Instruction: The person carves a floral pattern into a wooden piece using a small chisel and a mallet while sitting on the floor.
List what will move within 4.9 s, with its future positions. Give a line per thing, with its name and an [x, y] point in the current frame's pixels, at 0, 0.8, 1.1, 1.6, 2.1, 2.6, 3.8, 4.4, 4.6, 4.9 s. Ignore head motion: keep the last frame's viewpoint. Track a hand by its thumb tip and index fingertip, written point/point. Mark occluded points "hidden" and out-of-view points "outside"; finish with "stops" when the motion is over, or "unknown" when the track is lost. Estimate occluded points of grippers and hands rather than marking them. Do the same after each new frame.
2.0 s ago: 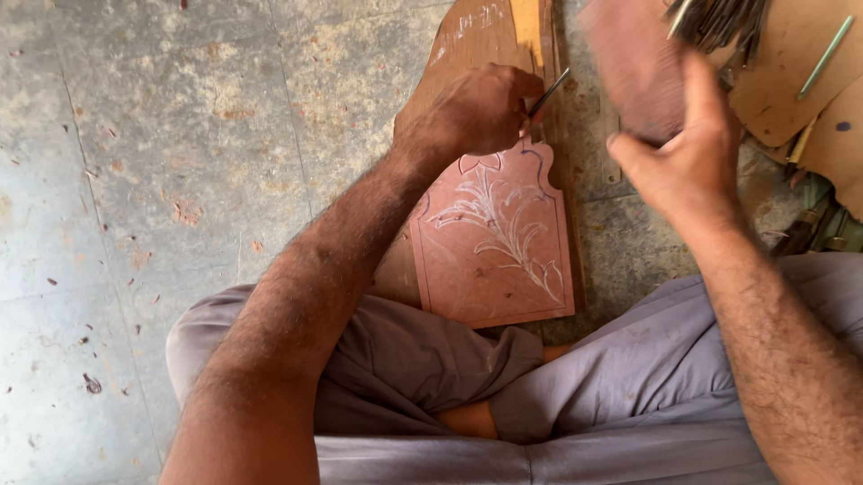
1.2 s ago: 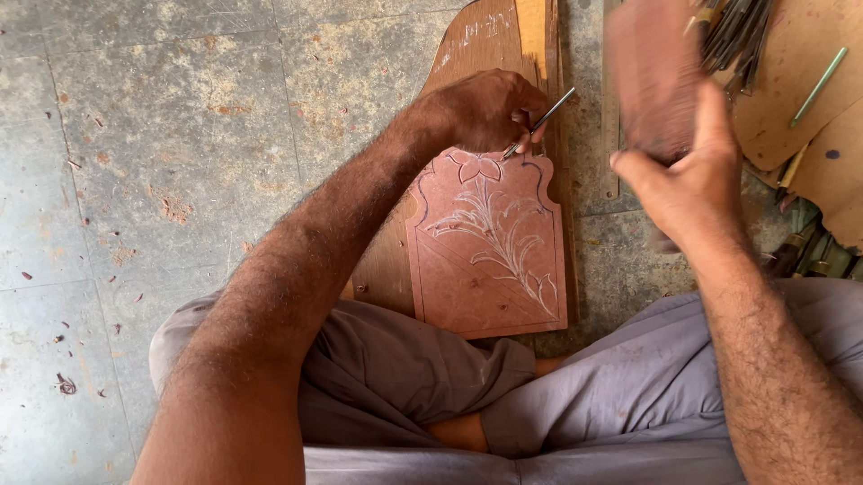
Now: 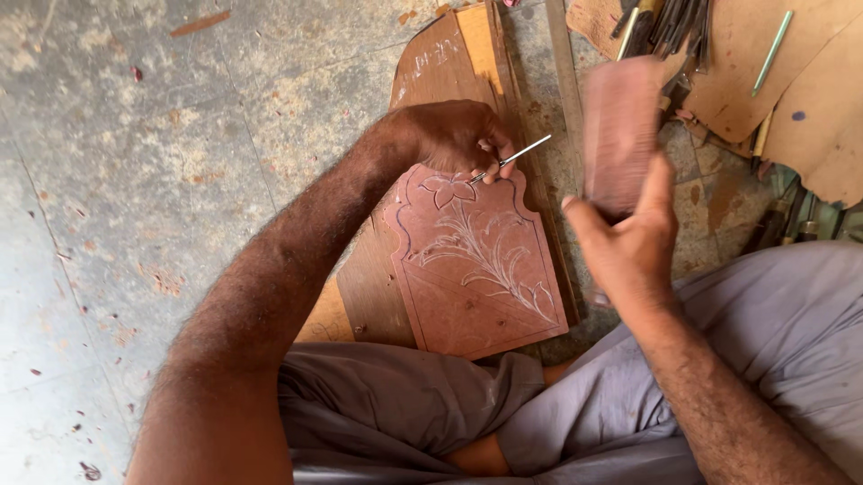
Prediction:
wooden mallet: [618, 162] [577, 199] [576, 206] [569, 219] [573, 225] [552, 234] [593, 157] [585, 152] [585, 151] [598, 144]
small thin metal chisel: [512, 158] [508, 174] [502, 180] [497, 189] [437, 147] [432, 154] [499, 156] [497, 153] [499, 150] [501, 146]
left hand: [490, 179]/[501, 180] [485, 179]/[494, 190] [480, 186]/[484, 195] [470, 190]/[478, 198] [419, 169]/[432, 170] [429, 178]/[429, 176] [485, 167]/[495, 174] [492, 166]/[497, 170] [490, 162]/[495, 169] [479, 156]/[493, 169]
right hand: [571, 203]/[637, 141] [551, 228]/[622, 171] [541, 236]/[607, 181] [535, 249]/[597, 198] [540, 252]/[576, 210] [520, 262]/[545, 230] [564, 204]/[600, 143] [562, 200]/[630, 128] [563, 199]/[629, 121] [569, 201]/[639, 117]

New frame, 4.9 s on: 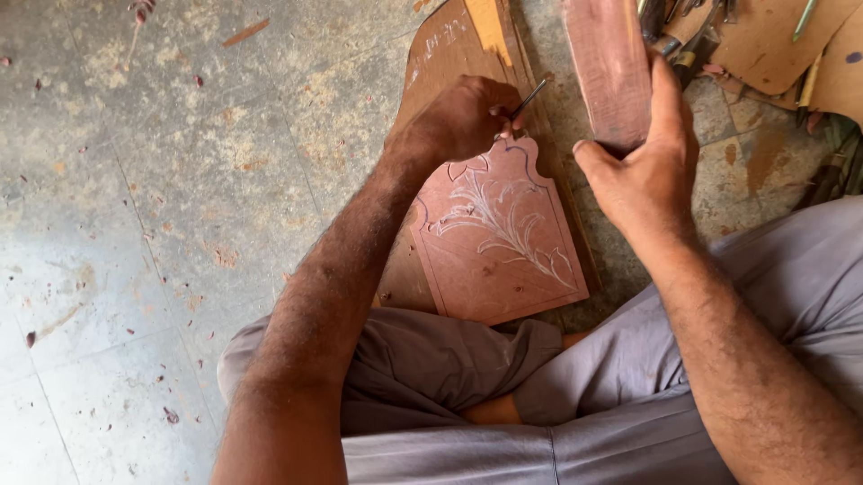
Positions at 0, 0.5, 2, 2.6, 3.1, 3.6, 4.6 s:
wooden mallet: [611, 88] [602, 83] [579, 87] [549, 16] [601, 1] [547, 22] [461, 98]
small thin metal chisel: [522, 106] [513, 99] [491, 188] [400, 163] [396, 164] [399, 168] [416, 167]
left hand: [501, 118]/[515, 130] [501, 124]/[508, 125] [461, 208]/[480, 200] [403, 164]/[400, 154] [405, 157]/[394, 157] [408, 155]/[402, 163] [419, 160]/[407, 152]
right hand: [587, 150]/[650, 54] [587, 151]/[641, 45] [586, 151]/[603, 51] [548, 68]/outside [577, 50]/outside [555, 79]/[553, 6] [478, 95]/[434, 87]

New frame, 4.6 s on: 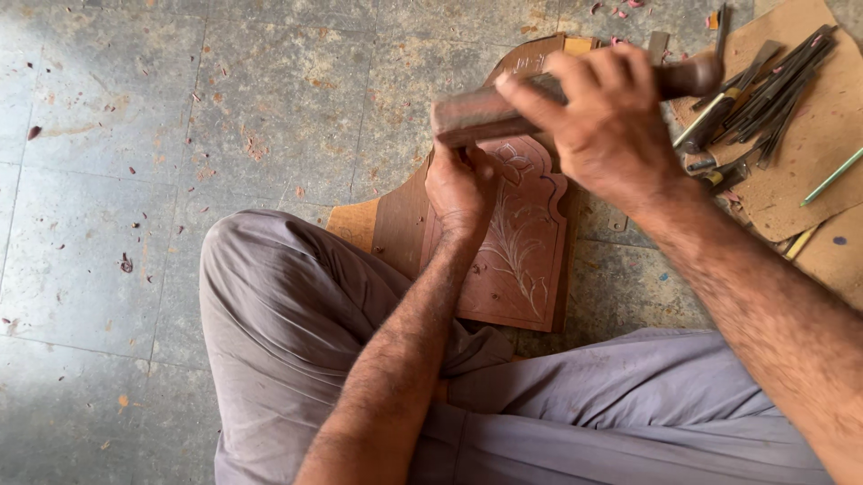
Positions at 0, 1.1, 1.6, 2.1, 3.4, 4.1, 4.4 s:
wooden mallet: [539, 102] [483, 107] [487, 101] [489, 101] [487, 90] [487, 82] [492, 80]
small thin metal chisel: [462, 152] hidden [459, 149] [463, 146] [471, 136] [473, 136] [478, 138]
left hand: [468, 148]/[461, 135] [473, 147]/[467, 142] [477, 143]/[472, 141] [480, 143]/[477, 140] [489, 142]/[484, 140] stops
right hand: [552, 110]/[524, 78] [501, 118]/[452, 94] [499, 121]/[454, 85] [511, 115]/[461, 85] [497, 130]/[467, 66] [516, 114]/[478, 52] [523, 107]/[477, 49]

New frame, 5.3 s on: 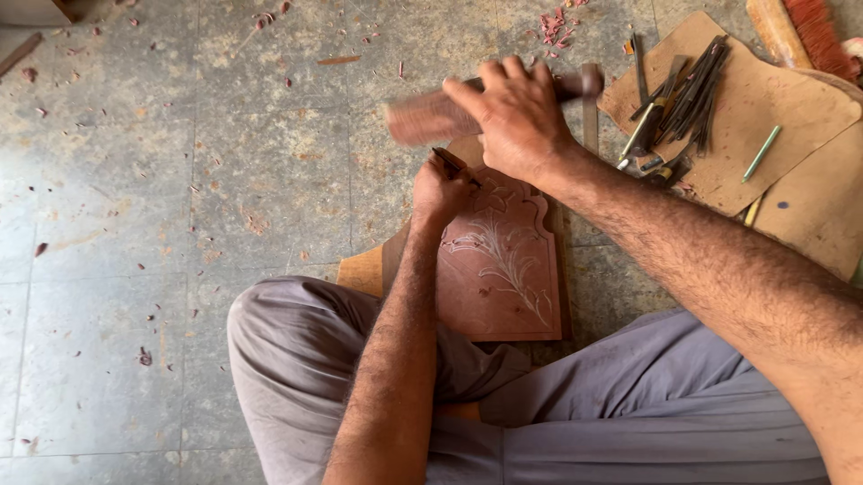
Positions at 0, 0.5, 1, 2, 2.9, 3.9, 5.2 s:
wooden mallet: [465, 108] [466, 107] [474, 96] [619, 121] [582, 134] [573, 138] [579, 142]
small thin metal chisel: [454, 166] [455, 168] [453, 167] [429, 135] [504, 161] [501, 154] [506, 167]
left hand: [469, 173]/[458, 167] [467, 174]/[462, 173] [468, 175]/[466, 174] [435, 132]/[436, 125] [495, 165]/[508, 164] [492, 154]/[499, 166] [494, 175]/[497, 181]
right hand: [490, 124]/[452, 83] [496, 128]/[460, 81] [497, 124]/[477, 68] [605, 167]/[637, 114] [567, 173]/[584, 142] [559, 173]/[583, 126] [556, 184]/[590, 123]

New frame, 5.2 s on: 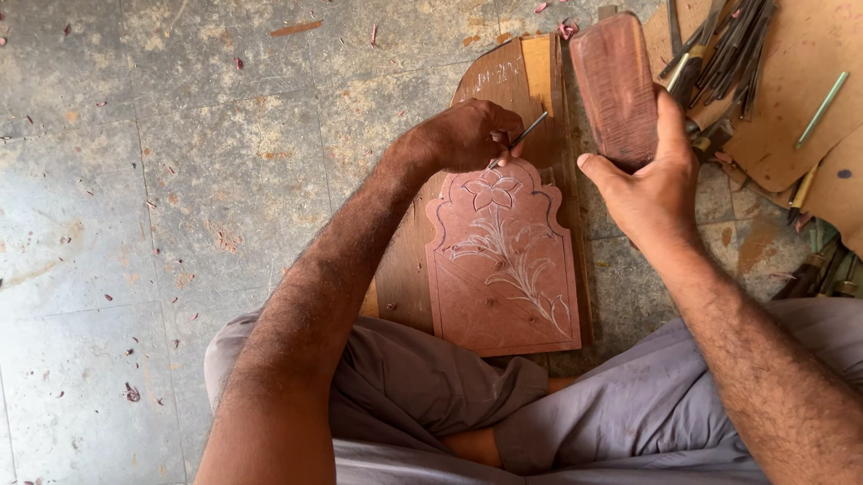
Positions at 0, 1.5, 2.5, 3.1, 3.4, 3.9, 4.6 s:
wooden mallet: [619, 110] [598, 126] [592, 76] [561, 62] [550, 55] [540, 64] [531, 59]
small thin metal chisel: [519, 139] [513, 132] [500, 118] [484, 121] [480, 122] [466, 125] [463, 117]
left hand: [504, 149]/[508, 158] [489, 143]/[501, 154] [485, 142]/[494, 143] [475, 146]/[484, 140] [477, 148]/[481, 142] [477, 152]/[475, 143] [469, 138]/[472, 128]
right hand: [584, 165]/[636, 85] [583, 168]/[634, 91] [580, 143]/[613, 51] [566, 115]/[590, 16] [563, 116]/[559, 22] [560, 104]/[536, 24] [543, 110]/[543, 14]

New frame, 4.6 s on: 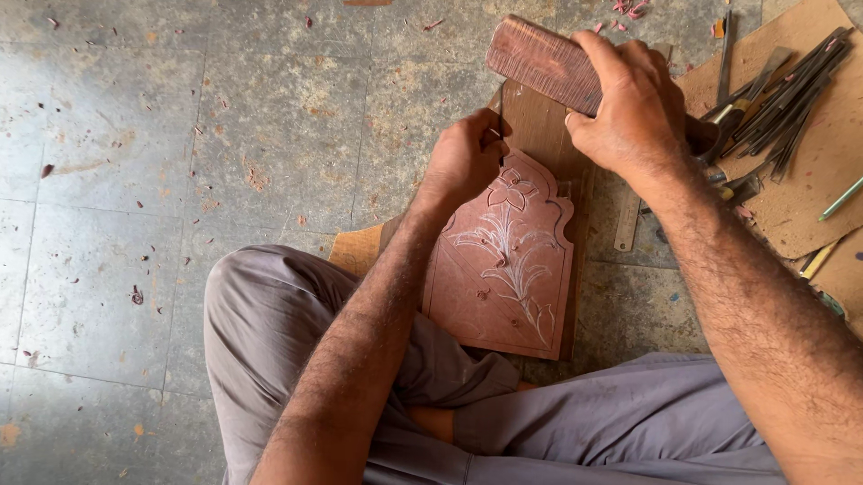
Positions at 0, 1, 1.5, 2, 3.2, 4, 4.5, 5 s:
wooden mallet: [569, 75] [564, 77] [557, 84] [555, 91] [599, 108] [548, 133] [544, 131] [505, 162]
small thin metal chisel: [500, 121] [517, 138] [500, 135] [492, 142] [505, 178] [464, 199] [465, 201] hidden
left hand: [501, 141]/[506, 133] [511, 155]/[515, 151] [506, 156]/[509, 151] [495, 158]/[497, 150] [508, 172]/[513, 176] [472, 187]/[468, 178] [473, 187]/[473, 177] [481, 189]/[480, 180]
right hand: [573, 125]/[585, 37] [568, 121]/[580, 43] [574, 121]/[561, 47] [562, 126]/[550, 56] [594, 151]/[612, 66] [560, 167]/[542, 104] [558, 157]/[541, 100] [508, 176]/[473, 162]

